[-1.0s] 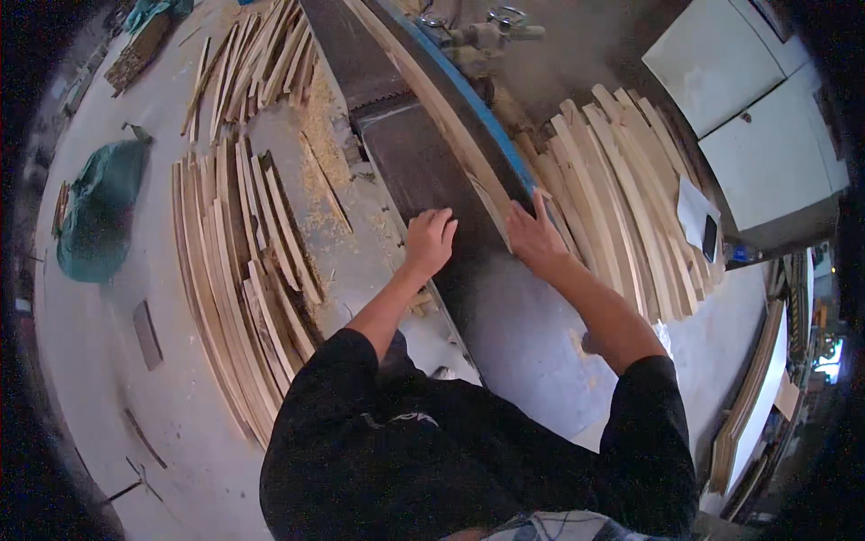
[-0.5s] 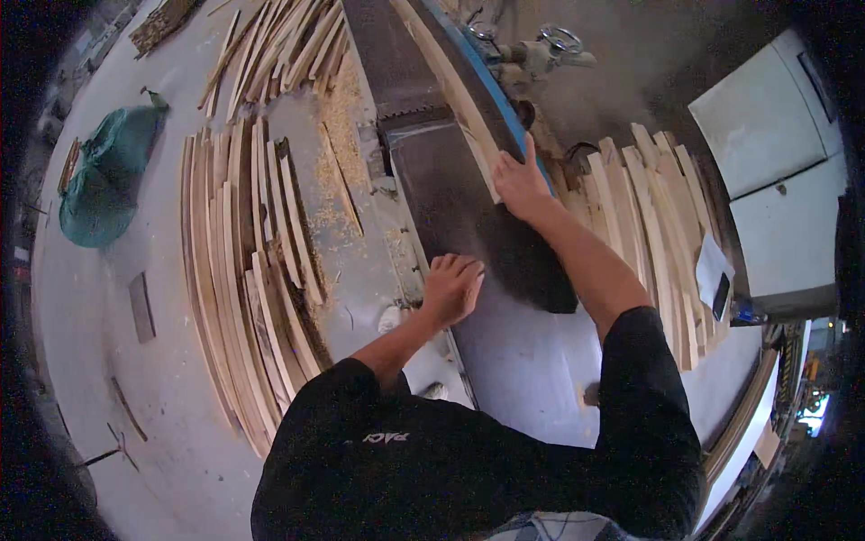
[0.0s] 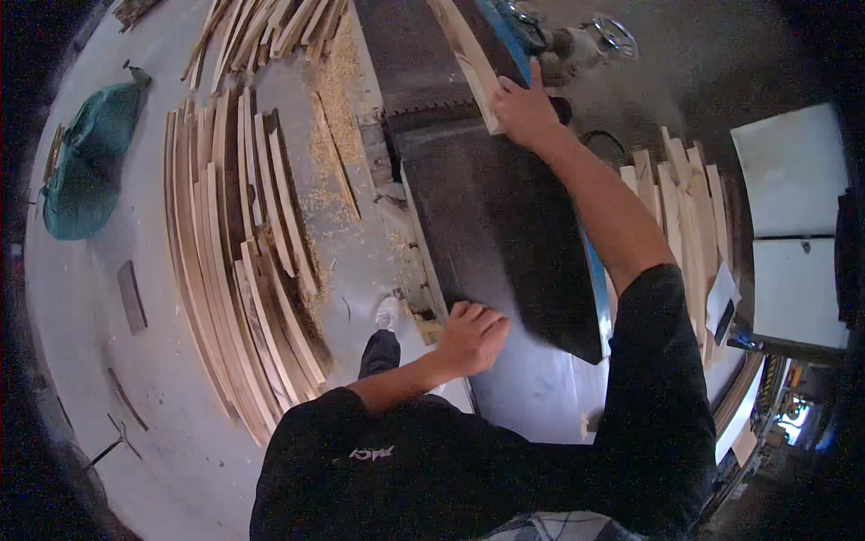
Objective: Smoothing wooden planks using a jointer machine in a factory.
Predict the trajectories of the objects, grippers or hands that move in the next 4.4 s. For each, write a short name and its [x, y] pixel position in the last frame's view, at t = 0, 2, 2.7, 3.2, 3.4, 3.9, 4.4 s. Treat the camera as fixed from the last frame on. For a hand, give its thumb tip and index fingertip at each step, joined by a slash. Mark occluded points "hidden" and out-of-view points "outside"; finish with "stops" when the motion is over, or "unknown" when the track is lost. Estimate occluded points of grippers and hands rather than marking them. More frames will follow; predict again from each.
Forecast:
long wooden plank with dark streaks: [457, 34] [282, 365] [234, 339] [259, 330] [248, 242] [162, 11] hidden
left hand: [502, 334]/[507, 324] [339, 462]/[355, 450] [299, 534]/[291, 532] outside [302, 486]/[300, 492] [189, 198]/[187, 175] [284, 436]/[285, 439]
right hand: [513, 113]/[502, 100] [367, 489]/[359, 473] [235, 334]/[244, 331] [252, 347]/[275, 356] [236, 253]/[255, 265] [226, 93]/[234, 81] [410, 339]/[414, 335]

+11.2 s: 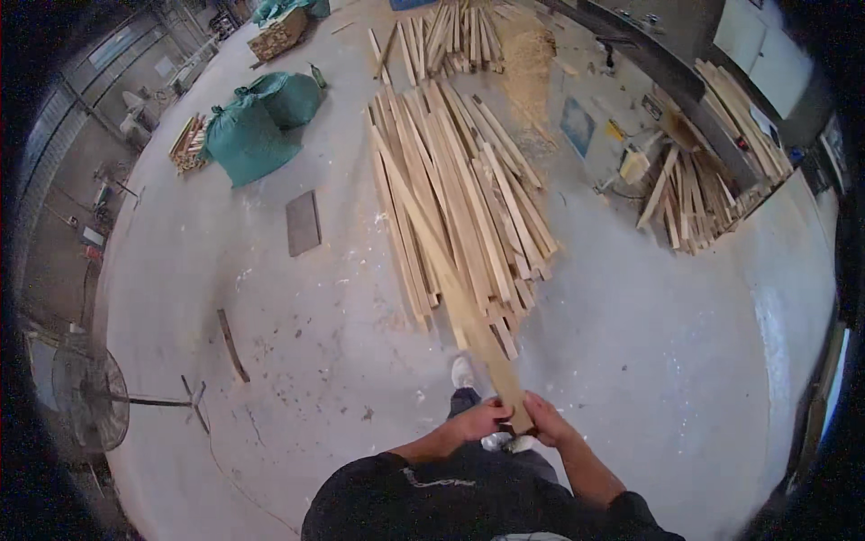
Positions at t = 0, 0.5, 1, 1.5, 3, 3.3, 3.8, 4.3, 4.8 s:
long pale wooden plank: [426, 237] [486, 317] [485, 303] [505, 304] [760, 323] [764, 321] [790, 330] [805, 313] [814, 317]
left hand: [509, 401]/[514, 401] [500, 384]/[506, 398] [492, 316]/[506, 324] [514, 334]/[540, 336] [771, 332]/[768, 342] [781, 341]/[777, 343] [802, 411]/[799, 414] unknown
right hand: [526, 400]/[514, 399] [596, 506]/[612, 483] [626, 506]/[638, 505] [649, 526]/[661, 520] [744, 496]/[751, 497] [763, 479]/[767, 478] unknown

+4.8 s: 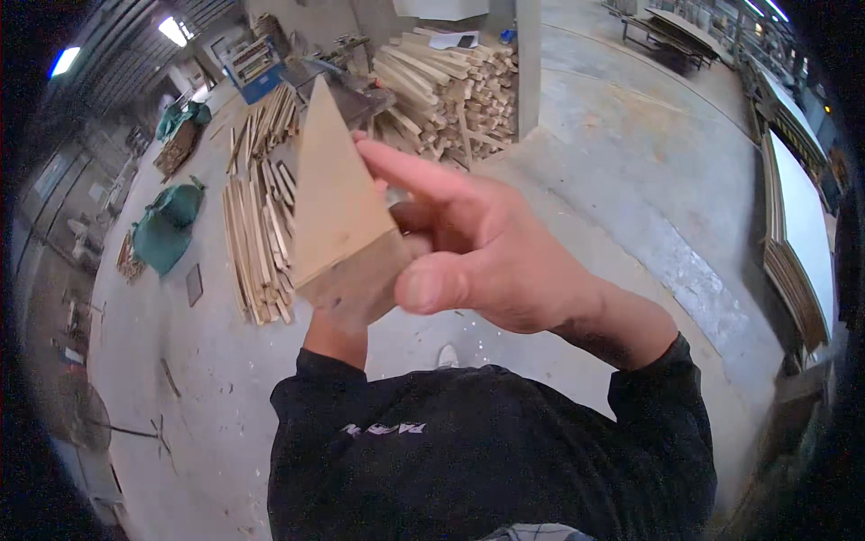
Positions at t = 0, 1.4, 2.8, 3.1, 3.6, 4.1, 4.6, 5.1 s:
long pale wooden plank: [328, 156] [393, 151] [340, 116] [325, 101] [310, 83] [297, 77] [287, 75] [294, 78]
left hand: [364, 192]/[388, 162] [398, 180]/[428, 180] [359, 276]/[360, 282] [343, 312]/[342, 315] [327, 252]/[332, 258] [318, 226]/[319, 230] [291, 212]/[294, 212] [307, 214]/[306, 214]
right hand: [402, 301]/[359, 150] [523, 216]/[484, 212] [432, 208]/[442, 192] [396, 171]/[402, 159] [359, 131]/[360, 123] [333, 111]/[335, 105] [309, 95]/[312, 90] [332, 109]/[333, 101]

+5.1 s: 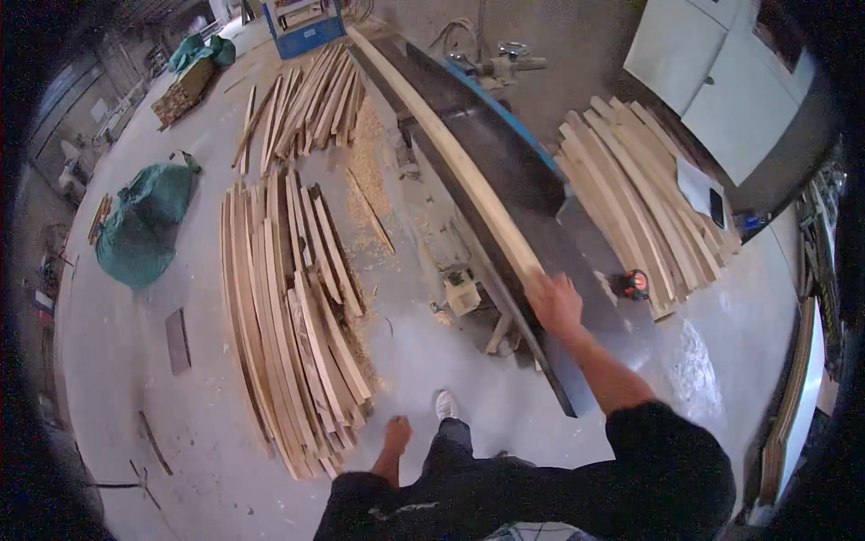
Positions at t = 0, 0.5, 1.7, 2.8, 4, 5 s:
long pale wooden plank: [435, 128] [523, 291] [467, 174] [405, 101] [556, 307] [470, 178]
left hand: [409, 426]/[406, 425] [478, 434]/[472, 436] [417, 447]/[413, 453] [395, 453]/[398, 459] [455, 444]/[451, 444] [417, 432]/[413, 433]
right hand: [534, 296]/[539, 272] [624, 527]/[635, 513] [557, 354]/[561, 334] [455, 172]/[461, 163] [649, 537]/[654, 525] [576, 373]/[576, 350]

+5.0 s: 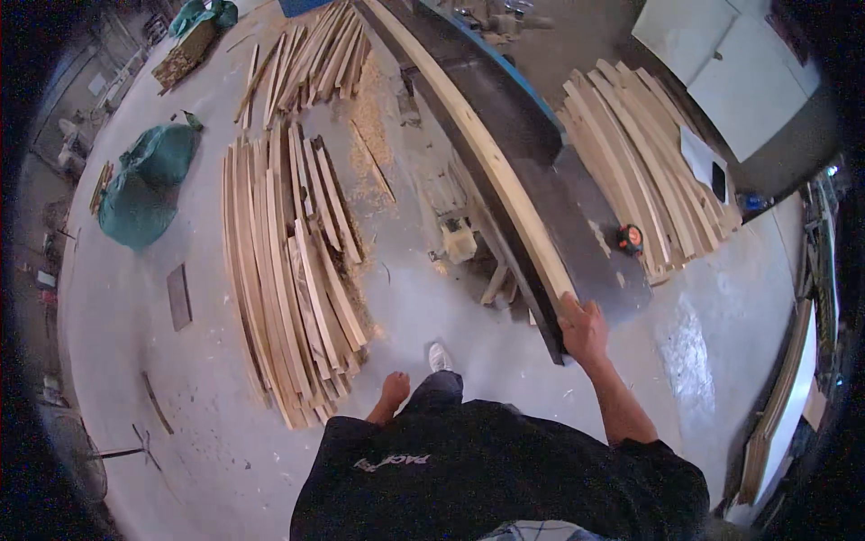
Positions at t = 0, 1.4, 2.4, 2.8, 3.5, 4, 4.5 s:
long pale wooden plank: [468, 122] [434, 70] [530, 216] [503, 185] [435, 85] [406, 39] [408, 44]
left hand: [409, 378]/[405, 379] [398, 362]/[398, 366] [442, 394]/[438, 396] [399, 416]/[399, 419] [392, 375]/[394, 381] [387, 327]/[391, 333] [383, 378]/[386, 381]
right hand: [566, 322]/[567, 298] [492, 171]/[497, 154] [623, 497]/[633, 481] [612, 412]/[613, 390] [512, 212]/[508, 189] [440, 88]/[440, 76] [480, 156]/[483, 137]

